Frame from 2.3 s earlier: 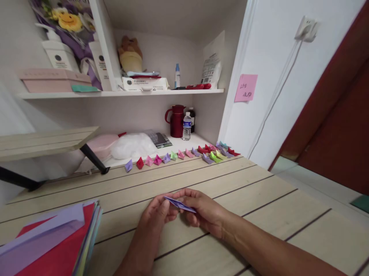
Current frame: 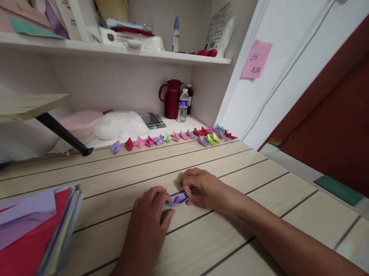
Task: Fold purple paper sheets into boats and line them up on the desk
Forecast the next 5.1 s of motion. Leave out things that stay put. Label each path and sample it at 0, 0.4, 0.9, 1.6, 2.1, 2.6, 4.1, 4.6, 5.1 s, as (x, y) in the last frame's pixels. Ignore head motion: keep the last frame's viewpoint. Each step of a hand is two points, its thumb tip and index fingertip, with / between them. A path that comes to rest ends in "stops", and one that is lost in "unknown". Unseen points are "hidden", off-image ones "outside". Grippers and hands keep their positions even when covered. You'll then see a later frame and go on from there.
left hand: (166, 211)/(172, 204) (168, 209)/(172, 213) (168, 210)/(172, 214) (170, 207)/(173, 212) (171, 209)/(173, 213) (171, 208)/(173, 214) (170, 208)/(171, 208) (167, 206)/(170, 208) (159, 206)/(172, 203)
right hand: (189, 202)/(190, 198) (180, 203)/(187, 202) (181, 206)/(177, 201) (181, 198)/(177, 203) (184, 203)/(176, 205) (176, 202)/(176, 205) (174, 203)/(174, 204) (187, 186)/(183, 178) (187, 196)/(179, 185)

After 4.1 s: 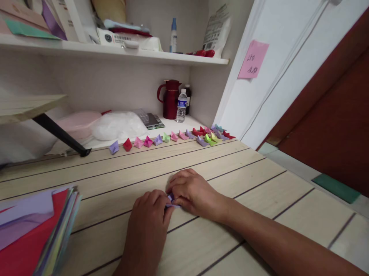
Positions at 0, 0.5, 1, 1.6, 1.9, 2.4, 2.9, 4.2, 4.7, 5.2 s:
purple paper boat: (171, 201) (176, 195) (177, 193) (175, 194) (174, 196) (175, 199) (164, 187) (167, 192) (170, 193) (167, 194)
left hand: (168, 208)/(170, 208) (166, 206)/(168, 208) (158, 206)/(170, 203) (162, 204)/(169, 201) (164, 205)/(171, 202) (165, 205)/(171, 207) (164, 203)/(165, 191) (147, 204)/(157, 187) (159, 206)/(169, 199) (159, 208)/(170, 205)
right hand: (172, 203)/(173, 204) (186, 185)/(181, 178) (186, 196)/(177, 185) (179, 197)/(175, 194) (178, 199)/(175, 197) (176, 203)/(176, 197) (182, 179)/(178, 168) (184, 193)/(175, 186) (174, 202)/(177, 195) (175, 192)/(170, 190)

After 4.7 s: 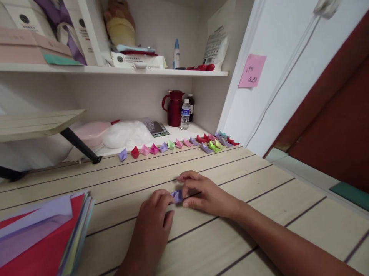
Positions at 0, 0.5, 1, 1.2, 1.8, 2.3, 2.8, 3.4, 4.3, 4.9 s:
purple paper boat: (178, 197) (175, 198) (173, 206) (172, 207) (180, 194) (179, 192) (190, 202) (190, 202) (190, 208) (192, 211)
left hand: (166, 211)/(175, 204) (167, 214)/(177, 210) (166, 212)/(174, 207) (166, 213)/(174, 209) (166, 210)/(175, 204) (165, 210)/(175, 205) (165, 210)/(174, 204) (181, 217)/(190, 219) (174, 217)/(181, 211) (176, 217)/(185, 205)
right hand: (181, 208)/(183, 200) (182, 197)/(176, 195) (176, 204)/(174, 203) (177, 202)/(174, 204) (186, 205)/(179, 188) (191, 192)/(185, 184) (187, 187)/(185, 185) (188, 185)/(184, 186) (195, 218)/(184, 193) (198, 211)/(192, 208)

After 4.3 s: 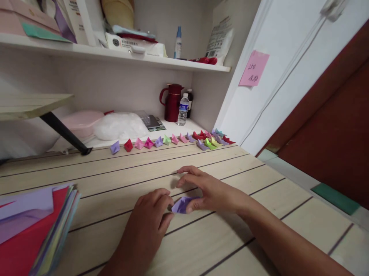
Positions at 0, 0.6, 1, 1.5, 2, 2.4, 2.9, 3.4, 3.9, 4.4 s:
purple paper boat: (183, 205) (185, 208) (184, 209) (185, 210) (180, 196) (182, 195) (182, 194) (182, 195) (181, 196) (177, 189)
left hand: (166, 213)/(173, 207) (168, 213)/(178, 202) (167, 213)/(181, 204) (172, 211)/(183, 207) (164, 207)/(176, 196) (165, 209)/(176, 201) (166, 207)/(176, 200) (165, 204)/(173, 196) (165, 206)/(175, 198) (161, 201)/(169, 187)
right hand: (187, 215)/(177, 189) (190, 208)/(185, 205) (188, 209)/(186, 208) (185, 208)/(191, 212) (187, 200)/(181, 192) (196, 190)/(181, 179) (197, 190)/(181, 178) (196, 190)/(183, 182) (184, 198)/(176, 188) (180, 188)/(179, 188)

